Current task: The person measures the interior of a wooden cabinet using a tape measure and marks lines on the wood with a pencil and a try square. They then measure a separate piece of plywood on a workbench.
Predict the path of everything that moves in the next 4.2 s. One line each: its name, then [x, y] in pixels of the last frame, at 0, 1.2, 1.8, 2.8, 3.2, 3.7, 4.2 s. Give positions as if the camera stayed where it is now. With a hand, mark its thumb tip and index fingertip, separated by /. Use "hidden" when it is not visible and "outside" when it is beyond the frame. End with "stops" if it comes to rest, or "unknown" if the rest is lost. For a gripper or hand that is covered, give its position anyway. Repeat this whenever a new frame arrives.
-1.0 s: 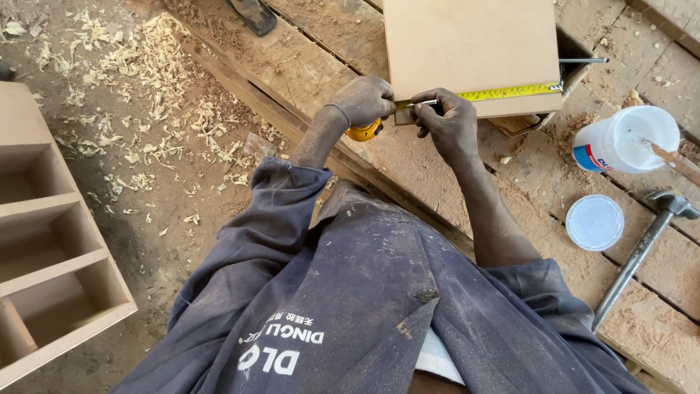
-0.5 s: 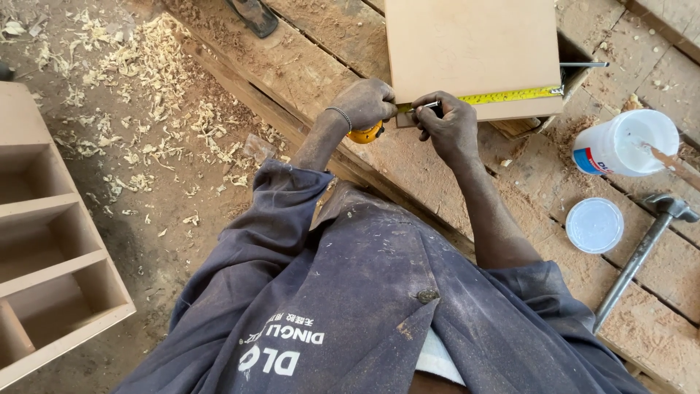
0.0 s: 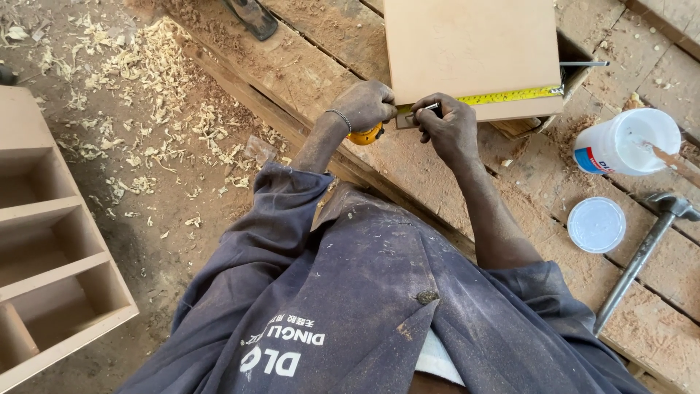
yellow tape measure: [365, 132] [401, 170] [373, 48] [365, 20] stops
pencil: [427, 108] [476, 176] [507, 182] outside outside outside outside
flat plywood board: [472, 48] [486, 60] [497, 67] stops
left hand: [392, 114]/[389, 120] [438, 161]/[432, 162] [394, 12]/[393, 23] outside stops
right hand: [420, 112]/[412, 109] [486, 154]/[478, 164] [486, 185]/[479, 192] outside outside outside outside

